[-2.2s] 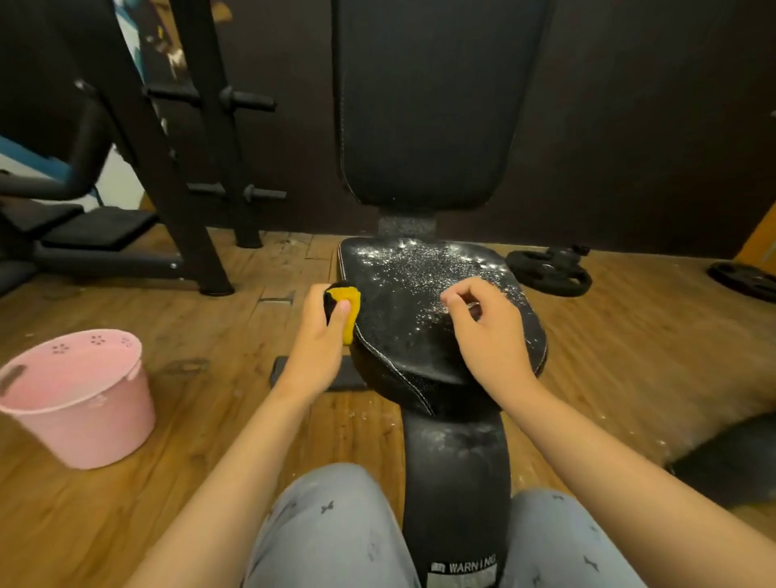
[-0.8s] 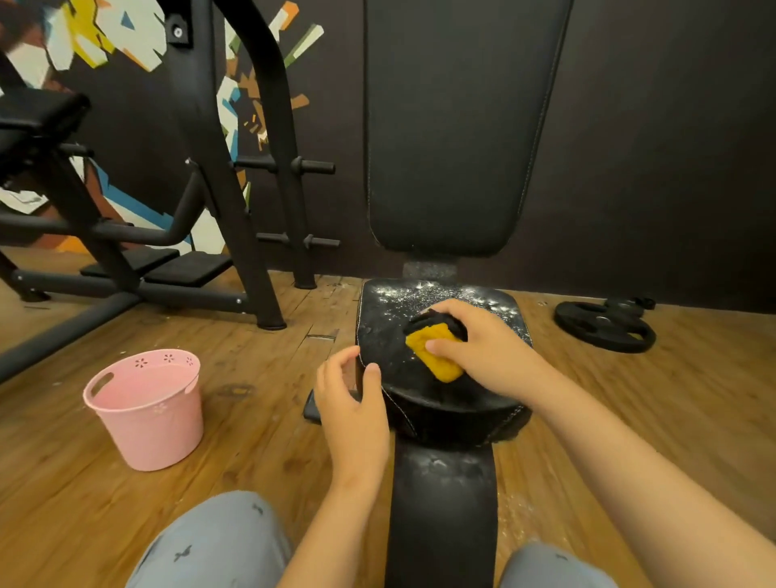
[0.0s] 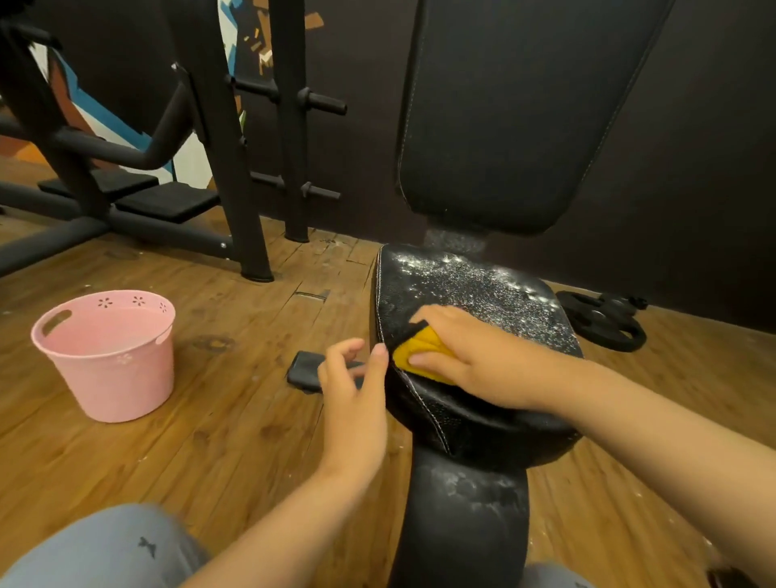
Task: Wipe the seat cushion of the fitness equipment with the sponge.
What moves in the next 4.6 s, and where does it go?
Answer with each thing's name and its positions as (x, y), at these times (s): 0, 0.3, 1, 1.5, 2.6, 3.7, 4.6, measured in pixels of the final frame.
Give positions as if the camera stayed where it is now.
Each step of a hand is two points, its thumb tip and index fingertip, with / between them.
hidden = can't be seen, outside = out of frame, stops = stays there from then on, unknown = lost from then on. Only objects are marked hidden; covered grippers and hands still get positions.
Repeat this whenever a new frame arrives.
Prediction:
yellow and black sponge: (421, 353) (391, 305) (385, 258) (395, 251) (433, 246) (398, 246) (412, 235)
left hand: (381, 347)/(377, 338) (377, 343)/(384, 340) (395, 310)/(373, 294) (393, 309)/(376, 293) (392, 308)/(375, 294) (395, 310)/(375, 294) (394, 317)/(379, 306)
right hand: (405, 356)/(401, 330) (378, 313)/(388, 299) (374, 262)/(385, 242) (380, 256)/(391, 237) (422, 248)/(439, 237) (384, 249)/(401, 247) (405, 239)/(409, 223)

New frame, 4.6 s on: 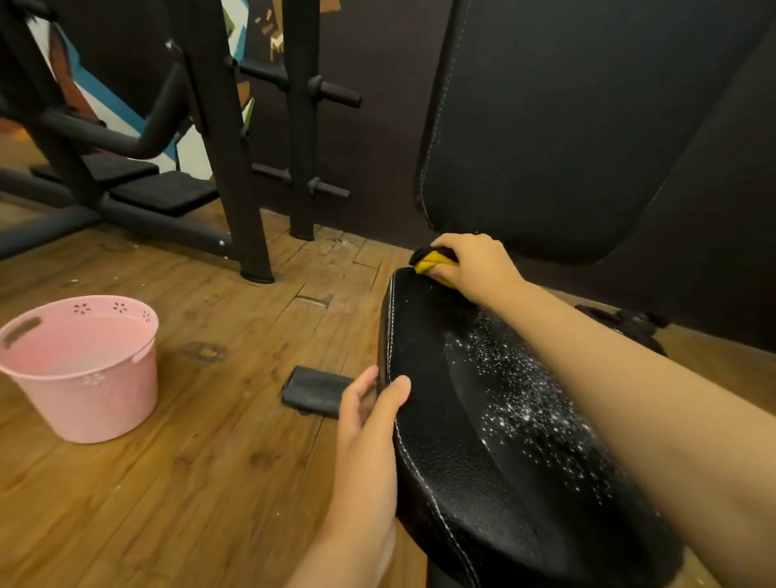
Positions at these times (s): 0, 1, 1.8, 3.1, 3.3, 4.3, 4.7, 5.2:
yellow and black sponge: (433, 259) (509, 268) (513, 283) (562, 296) (578, 307) (579, 335) (543, 295) (540, 300)
left hand: (411, 380)/(391, 359) (419, 356)/(393, 345) (416, 355)/(396, 336) stops
right hand: (425, 264)/(430, 243) (505, 271)/(509, 244) (522, 279)/(528, 279) (575, 296)/(559, 289) (578, 309)/(565, 297) (575, 338)/(557, 329) (548, 290)/(538, 278) (543, 293)/(535, 280)

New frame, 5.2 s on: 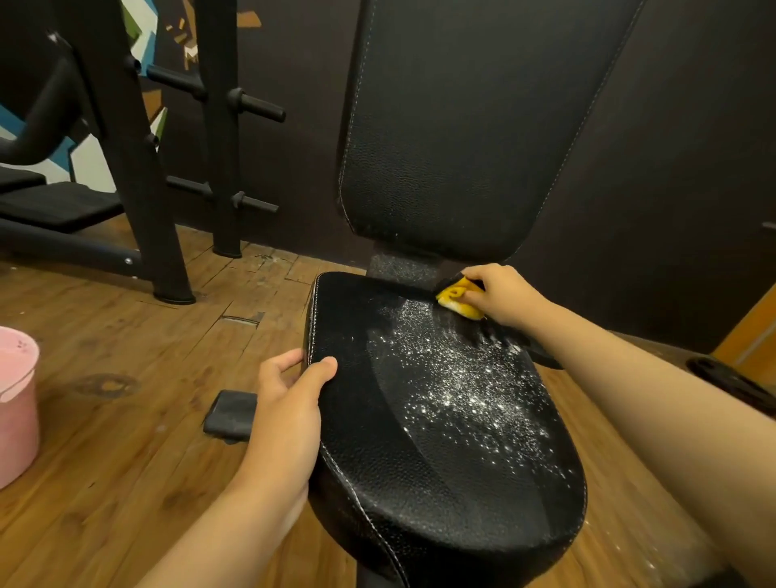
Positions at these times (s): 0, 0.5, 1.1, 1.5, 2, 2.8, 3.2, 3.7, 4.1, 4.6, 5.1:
yellow and black sponge: (460, 298) (437, 333) (372, 337) (436, 287) (387, 379) (466, 339) (493, 346) (459, 360) (489, 362) (409, 369) (478, 430)
left hand: (333, 350)/(316, 336) (334, 352)/(315, 336) (333, 350)/(311, 336) (330, 350)/(310, 336) (323, 369)/(309, 352) (320, 393)/(308, 372) stops
right hand: (461, 291)/(454, 280) (431, 336)/(412, 320) (375, 332)/(349, 320) (439, 282)/(435, 269) (382, 377)/(356, 357) (461, 338)/(461, 336) (488, 342)/(504, 349) (449, 354)/(456, 354) (485, 359)/(496, 358) (396, 361)/(397, 350) (461, 422)/(498, 419)

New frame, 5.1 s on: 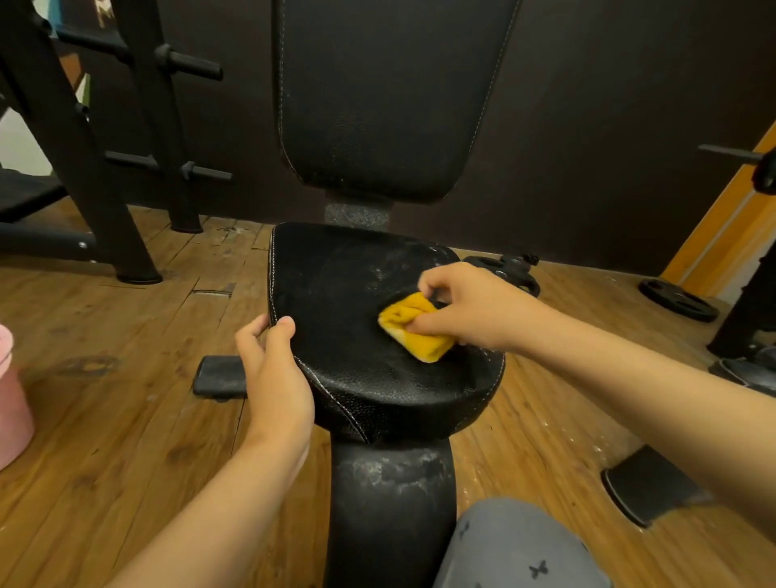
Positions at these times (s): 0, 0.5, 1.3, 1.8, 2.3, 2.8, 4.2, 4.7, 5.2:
yellow and black sponge: (415, 326) (490, 327) (469, 324) (459, 259) (518, 339) (430, 246) (483, 303) (502, 352) (460, 331)
left hand: (282, 317)/(274, 305) (280, 314)/(271, 303) (315, 328)/(275, 298) (319, 328)/(283, 297) (315, 338)/(286, 300) (318, 336)/(284, 297) (320, 298)/(274, 272) (323, 310)/(268, 269) (317, 307)/(267, 269)
right hand: (401, 323)/(428, 315) (483, 322)/(477, 310) (461, 325)/(444, 309) (460, 256)/(454, 239) (515, 345)/(490, 324) (431, 243)/(418, 231) (474, 315)/(497, 303) (491, 373)/(517, 353) (452, 350)/(481, 327)

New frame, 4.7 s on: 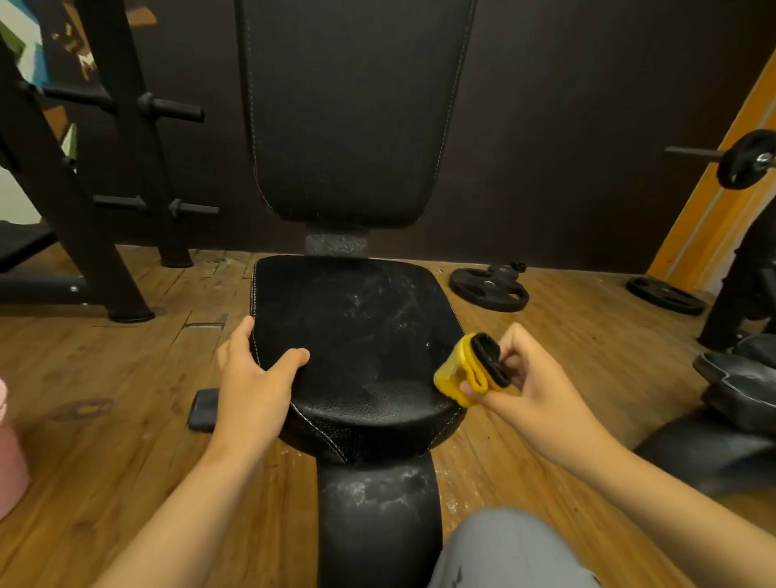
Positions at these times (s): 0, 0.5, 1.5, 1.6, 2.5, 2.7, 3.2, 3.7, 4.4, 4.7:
yellow and black sponge: (469, 367) (430, 350) (457, 369) (464, 353) (411, 315) (398, 289) (375, 314) (355, 333) (380, 270) (348, 287)
left hand: (302, 341)/(248, 306) (296, 339)/(248, 305) (293, 338)/(247, 305) (293, 339)/(246, 306) (286, 334)/(249, 303) (282, 335)/(249, 305) (278, 336)/(248, 304) (281, 334)/(252, 304) (276, 315)/(248, 301) (275, 316)/(250, 300)
right hand: (460, 388)/(483, 367) (424, 369)/(449, 345) (450, 391)/(474, 370) (457, 371)/(482, 352) (407, 330)/(433, 309) (393, 303)/(416, 285) (372, 337)/(398, 311) (355, 356)/(380, 325) (376, 283)/(395, 266) (349, 303)/(366, 282)

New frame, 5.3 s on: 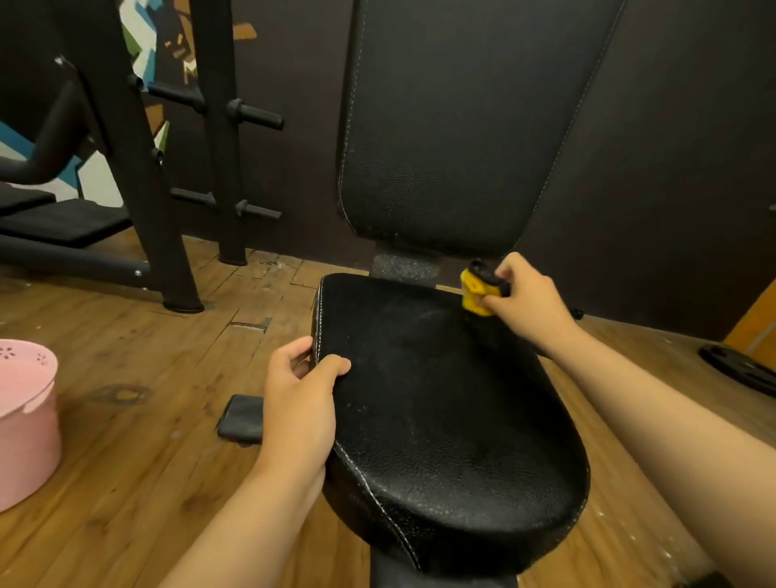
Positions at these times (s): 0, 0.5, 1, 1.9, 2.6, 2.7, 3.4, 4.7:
yellow and black sponge: (481, 287) (482, 291) (496, 316) (441, 288) (400, 289) (386, 311) (453, 407) (389, 336)
left hand: (345, 348)/(318, 323) (344, 350)/(320, 324) (345, 351)/(321, 325) (344, 352)/(318, 326) (342, 351)/(314, 326) (340, 352)/(312, 326) (313, 396)/(322, 373) (313, 400)/(322, 385)
right hand: (481, 296)/(494, 281) (479, 299)/(496, 284) (495, 332)/(516, 316) (442, 305)/(458, 289) (402, 305)/(418, 286) (390, 329)/(408, 309) (450, 433)/(483, 403) (378, 343)/(369, 324)

